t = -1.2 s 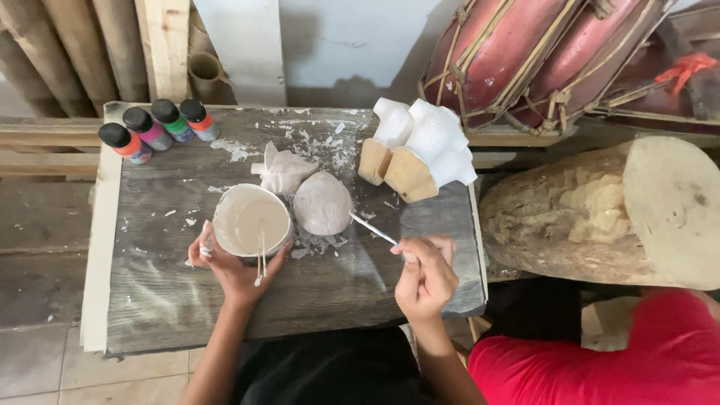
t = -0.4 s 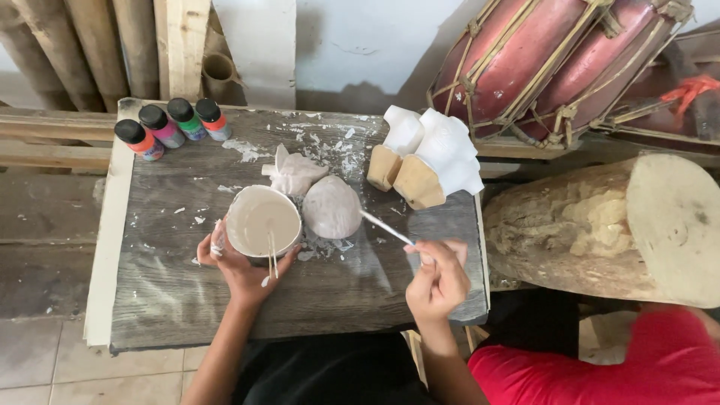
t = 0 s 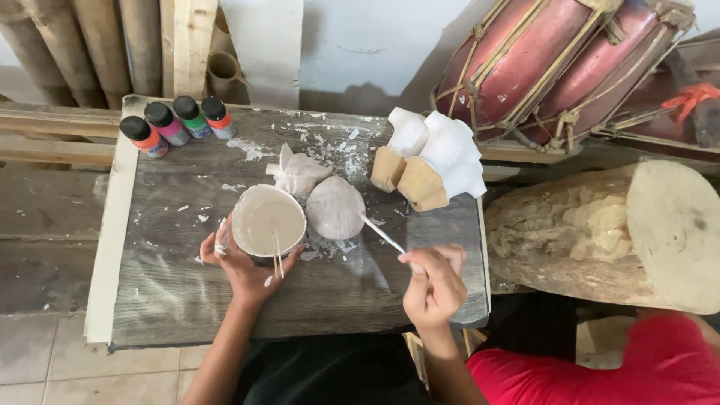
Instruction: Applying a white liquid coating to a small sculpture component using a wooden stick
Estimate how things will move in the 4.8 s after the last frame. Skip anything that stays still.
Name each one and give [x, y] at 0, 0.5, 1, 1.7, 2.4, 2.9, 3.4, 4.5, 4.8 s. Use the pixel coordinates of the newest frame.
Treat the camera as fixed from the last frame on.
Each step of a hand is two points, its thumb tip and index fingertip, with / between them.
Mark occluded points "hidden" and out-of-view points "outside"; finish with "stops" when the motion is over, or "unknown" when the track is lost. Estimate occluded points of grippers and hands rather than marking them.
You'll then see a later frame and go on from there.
thin white brush stick: [385, 236] [377, 206] [384, 201] [371, 203] [371, 207] [367, 211] [364, 259] [367, 237] [368, 211]
left hand: [295, 247]/[230, 229] [298, 247]/[231, 228] [299, 250]/[232, 226] [297, 247]/[229, 229] [298, 249]/[229, 229] [301, 248]/[234, 217] [301, 248]/[227, 223] [302, 249]/[232, 219] [303, 248]/[237, 214]
right hand: [418, 257]/[401, 253] [414, 221]/[397, 221] [420, 220]/[407, 216] [408, 219]/[393, 217] [403, 225]/[389, 222] [406, 237]/[390, 235] [404, 289]/[388, 288] [406, 265]/[387, 266] [405, 235]/[387, 235]

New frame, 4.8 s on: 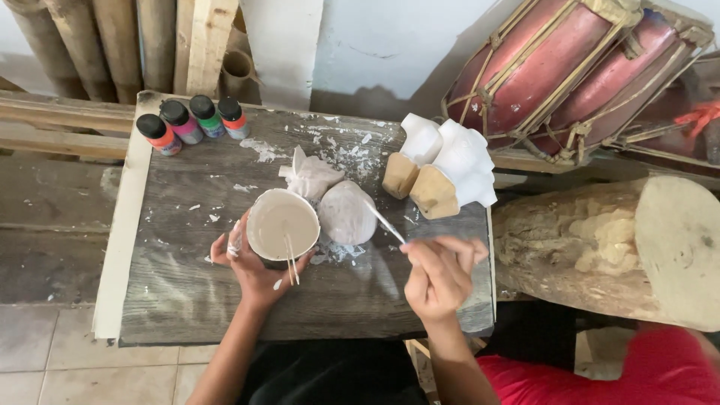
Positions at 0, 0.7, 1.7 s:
thin white brush stick: [385, 223] [370, 213] [364, 267]
left hand: [314, 254]/[250, 218] [312, 255]/[239, 231] [310, 251]/[239, 227]
right hand: [421, 249]/[403, 248] [401, 232]/[383, 235] [387, 298]/[381, 299]

